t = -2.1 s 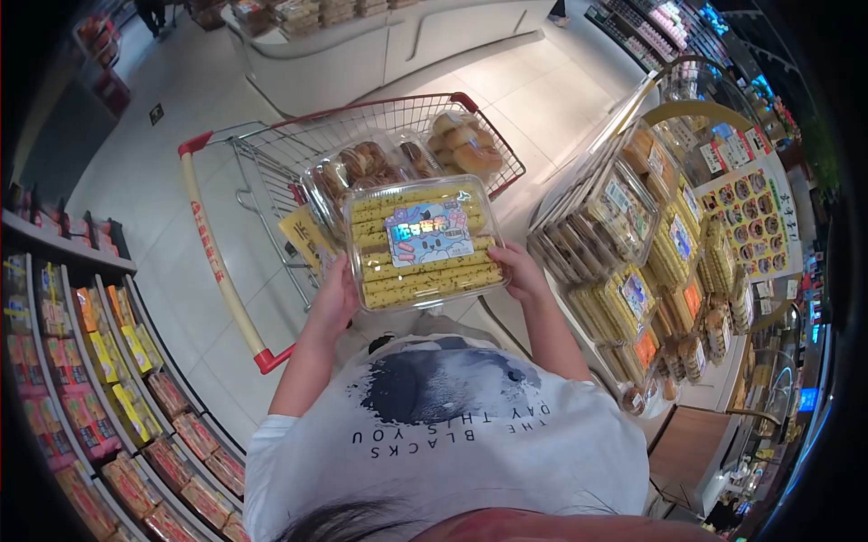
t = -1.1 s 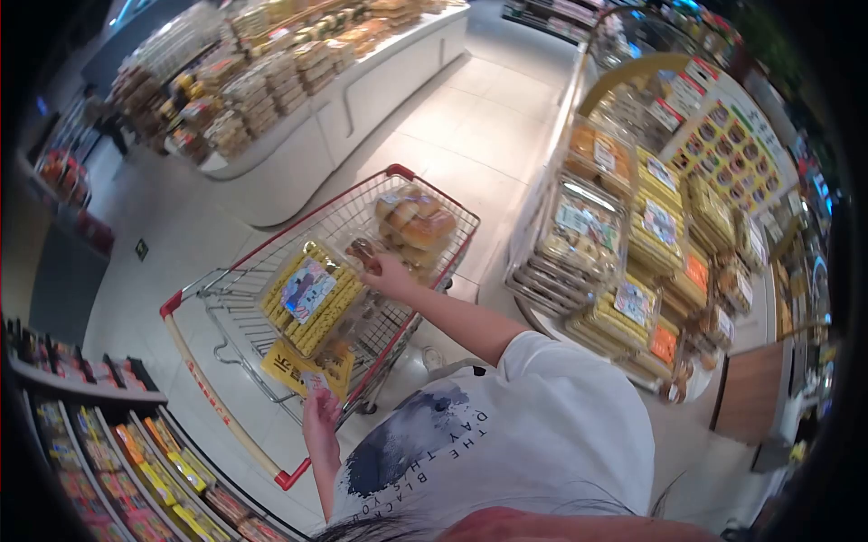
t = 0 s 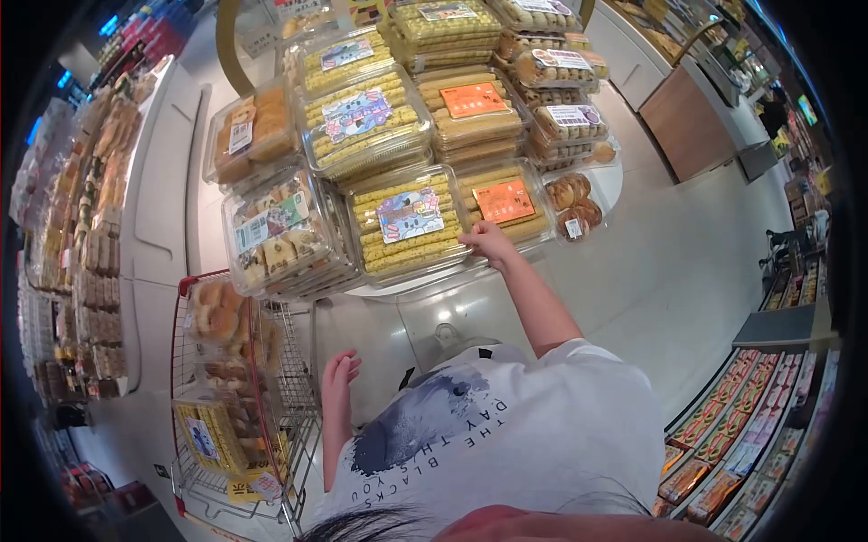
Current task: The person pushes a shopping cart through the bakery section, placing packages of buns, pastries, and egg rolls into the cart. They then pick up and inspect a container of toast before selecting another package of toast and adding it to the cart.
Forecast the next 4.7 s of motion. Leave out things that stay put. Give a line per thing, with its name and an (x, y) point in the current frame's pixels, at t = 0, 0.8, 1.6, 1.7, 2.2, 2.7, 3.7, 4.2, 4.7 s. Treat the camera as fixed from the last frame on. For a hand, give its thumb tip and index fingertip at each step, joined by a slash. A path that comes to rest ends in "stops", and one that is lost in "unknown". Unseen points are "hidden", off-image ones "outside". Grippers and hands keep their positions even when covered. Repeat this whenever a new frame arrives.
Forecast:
clear box of yellow egg rolls: (208, 436) (208, 436) (208, 436) (208, 436) (208, 436) (208, 436) (208, 436) (209, 421) (199, 397)
clear box of yellow egg rolls: (406, 221) (385, 273) (236, 425) (222, 410) (188, 348) (199, 365) (199, 365) (187, 344) (172, 327)
wire shopping cart with red trim: (241, 400) (241, 400) (241, 400) (241, 400) (241, 400) (241, 400) (241, 384) (234, 384) (218, 366)
left hand: (343, 361)/(350, 354) (352, 356)/(341, 316) (239, 476)/(234, 459) (223, 471)/(224, 453) (218, 441)/(226, 431) (231, 457)/(232, 449) outside/(273, 541) (276, 537)/(283, 537) (275, 528)/(261, 525)
right hand: (459, 238)/(476, 235) (486, 278)/(490, 258) (247, 407)/(244, 396) (235, 391)/(236, 388) (200, 361)/(206, 354) (231, 379)/(235, 368) (337, 373)/(340, 372) (303, 395)/(302, 392) (280, 528)/(263, 515)

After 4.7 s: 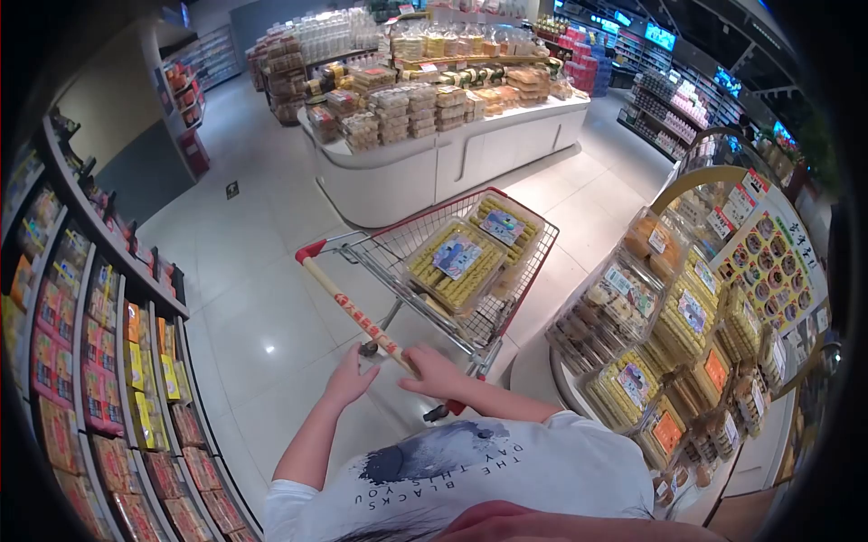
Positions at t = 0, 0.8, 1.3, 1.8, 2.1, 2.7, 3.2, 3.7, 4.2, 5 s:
clear box of yellow egg rolls: (456, 263) (477, 232) (495, 196) (514, 190) (523, 181) (538, 161) (554, 154) (565, 146) (579, 139) (595, 131)
clear box of yellow egg rolls: (500, 225) (517, 203) (530, 179) (545, 172) (551, 164) (562, 150) (575, 145) (586, 140) (595, 134) (608, 127)
wire shopping cart with red trim: (457, 271) (477, 242) (494, 209) (517, 195) (526, 189) (540, 172) (556, 165) (563, 160) (577, 150) (594, 141)
left hand: (376, 366)/(360, 346) (380, 268)/(383, 235) (423, 179)/(417, 175) (459, 150)/(452, 145) (474, 143)/(467, 139) (501, 128)/(492, 119) (512, 121)/(509, 117) (531, 115)/(528, 111) (552, 110)/(548, 106) (572, 105)/(567, 101)
right hand: (406, 377)/(410, 355) (436, 306)/(440, 303) (456, 223)/(466, 224) (523, 182)/(530, 185) (532, 169)/(534, 177) (544, 144)/(545, 150) (563, 142)/(563, 142) (574, 129)/(574, 131) (592, 124)/(592, 125) (606, 117)/(606, 118)

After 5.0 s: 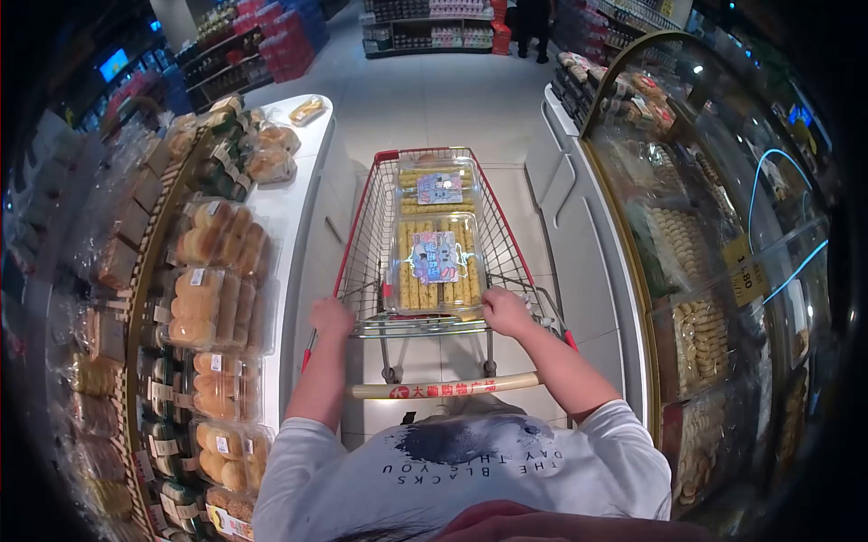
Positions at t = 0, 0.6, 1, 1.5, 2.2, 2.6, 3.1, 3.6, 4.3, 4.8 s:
clear box of yellow egg rolls: (437, 263) (427, 162) (424, 126) (416, 95) (414, 76) (407, 68) (395, 58) (386, 54) (376, 47) (366, 45)
clear box of yellow egg rolls: (438, 188) (426, 109) (419, 84) (413, 62) (409, 48) (400, 44) (385, 39) (377, 38) (365, 34) (354, 33)
wire shopping cart with red trim: (434, 252) (423, 154) (418, 121) (414, 92) (417, 74) (409, 66) (395, 57) (386, 53) (375, 46) (363, 44)
left hand: (353, 312)/(332, 306) (361, 209)/(344, 207) (365, 166)/(350, 165) (363, 130)/(352, 128) (361, 108)/(356, 105) (369, 97)/(357, 95) (363, 89)/(349, 87) (360, 81)/(348, 80) (357, 68)/(346, 70) (351, 65)/(341, 67)
right hand: (487, 307)/(487, 304) (471, 188)/(471, 187) (461, 142)/(463, 144) (449, 105)/(451, 107) (440, 79)/(442, 82) (434, 69)/(436, 72) (422, 56)/(424, 59) (411, 51)/(413, 53) (397, 43)/(399, 45) (388, 40)/(389, 41)

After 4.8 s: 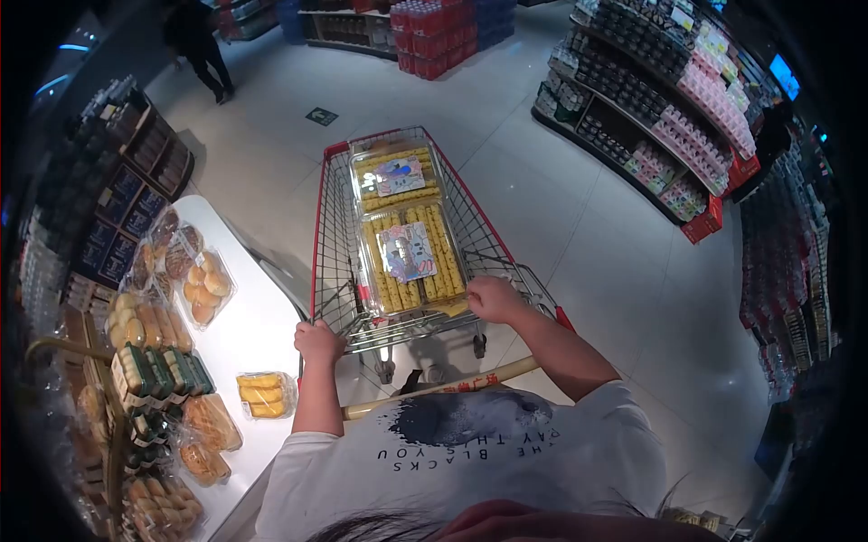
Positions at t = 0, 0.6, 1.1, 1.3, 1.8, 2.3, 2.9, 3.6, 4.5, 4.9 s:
clear box of yellow egg rolls: (410, 256) (381, 170) (337, 140) (319, 133) (271, 125) (244, 122) (219, 120) (184, 129) (150, 143) (136, 157)
clear box of yellow egg rolls: (396, 175) (362, 113) (312, 99) (292, 96) (250, 95) (225, 98) (198, 105) (165, 121) (132, 144) (119, 160)
wire shopping cart with red trim: (404, 247) (371, 163) (323, 140) (306, 132) (262, 125) (237, 122) (212, 121) (180, 130) (145, 147) (131, 162)
left hand: (339, 340)/(316, 329) (323, 250)/(305, 248) (301, 216)/(284, 219) (291, 204)/(274, 209) (241, 190)/(232, 194) (225, 179)/(213, 187) (209, 169)/(200, 178) (180, 168)/(175, 176) (156, 170)/(151, 180) (143, 182)/(139, 192)
right hand: (472, 299)/(475, 297) (432, 191)/(435, 192) (387, 144)/(390, 145) (367, 133)/(370, 133) (309, 121)/(312, 122) (273, 114)/(276, 115) (245, 105)/(247, 106) (205, 111)/(207, 112) (165, 123)/(166, 124) (148, 136)/(150, 137)

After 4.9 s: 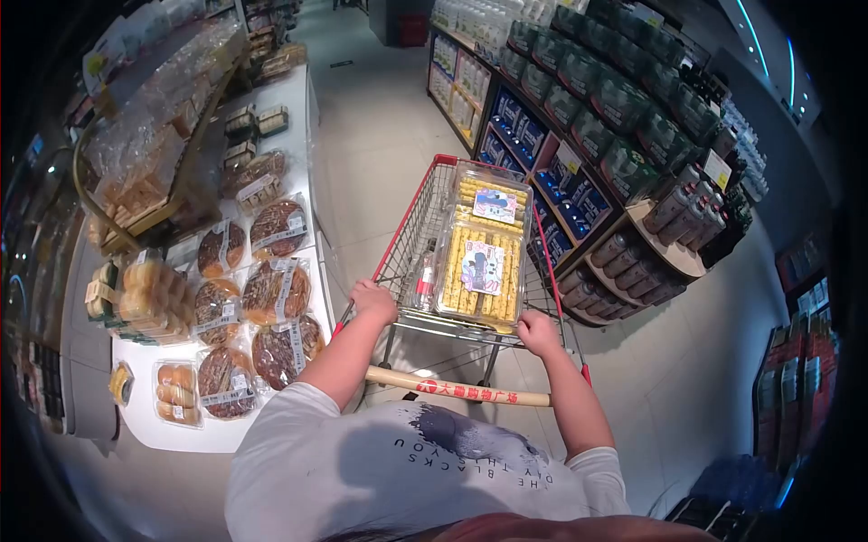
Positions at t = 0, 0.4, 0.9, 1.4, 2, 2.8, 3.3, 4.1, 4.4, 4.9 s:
clear box of yellow egg rolls: (480, 272) (459, 222) (445, 173) (438, 138) (408, 108) (405, 79) (399, 64) (408, 57) stops
clear box of yellow egg rolls: (492, 205) (472, 157) (442, 116) (423, 91) (404, 68) (391, 49) (386, 37) (381, 36) (373, 35) (373, 35)
wire shopping cart with red trim: (469, 257) (453, 210) (433, 164) (422, 131) (399, 104) (395, 79) (389, 65) (389, 58) (357, 47) (357, 47)
left hand: (388, 309)/(374, 291) (393, 238)/(378, 226) (395, 174)/(379, 168) (377, 127)/(367, 129) (364, 91)/(354, 94) (361, 68)/(357, 71) (367, 53)/(363, 58) (329, 130)/(330, 138) (319, 132)/(321, 140) (312, 116)/(312, 123)
right hand: (522, 324)/(523, 323) (507, 233)/(509, 237) (487, 155)/(488, 157) (460, 110)/(461, 112) (434, 77)/(435, 79) (420, 51)/(421, 52) (394, 35)/(396, 34) (393, 32)/(397, 31) (369, 29)/(373, 27) (289, 53)/(289, 55)

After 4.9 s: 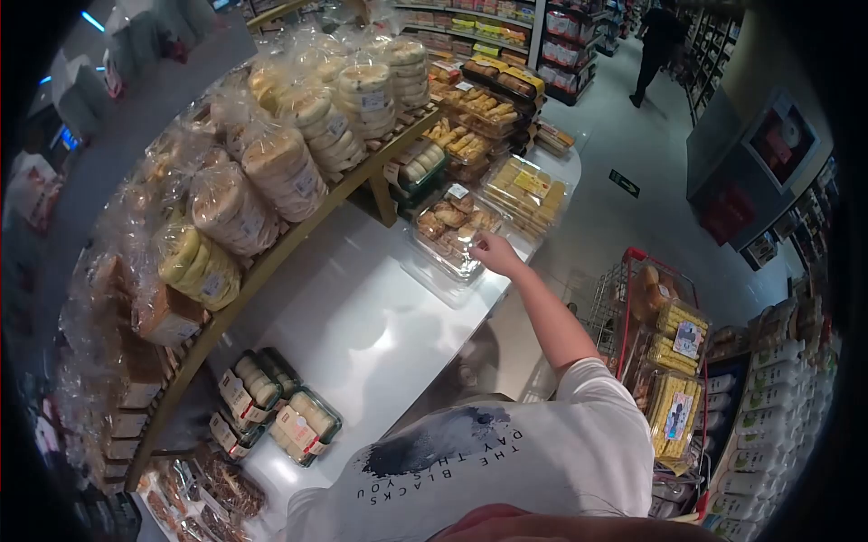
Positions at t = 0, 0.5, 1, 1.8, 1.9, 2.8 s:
green tray of toast with beige label: (416, 165) (417, 163) (430, 168) (349, 337) (335, 354) (317, 368)
left hand: (382, 442)/(379, 444) (400, 421)/(393, 423) (403, 462)/(405, 467) (331, 385)/(333, 370) (317, 401)/(321, 385) (306, 403)/(317, 395)
right hand: (469, 250)/(475, 241) (414, 158)/(411, 174) (435, 166)/(435, 173) (395, 326)/(384, 318) (375, 344)/(365, 332) (337, 354)/(346, 351)

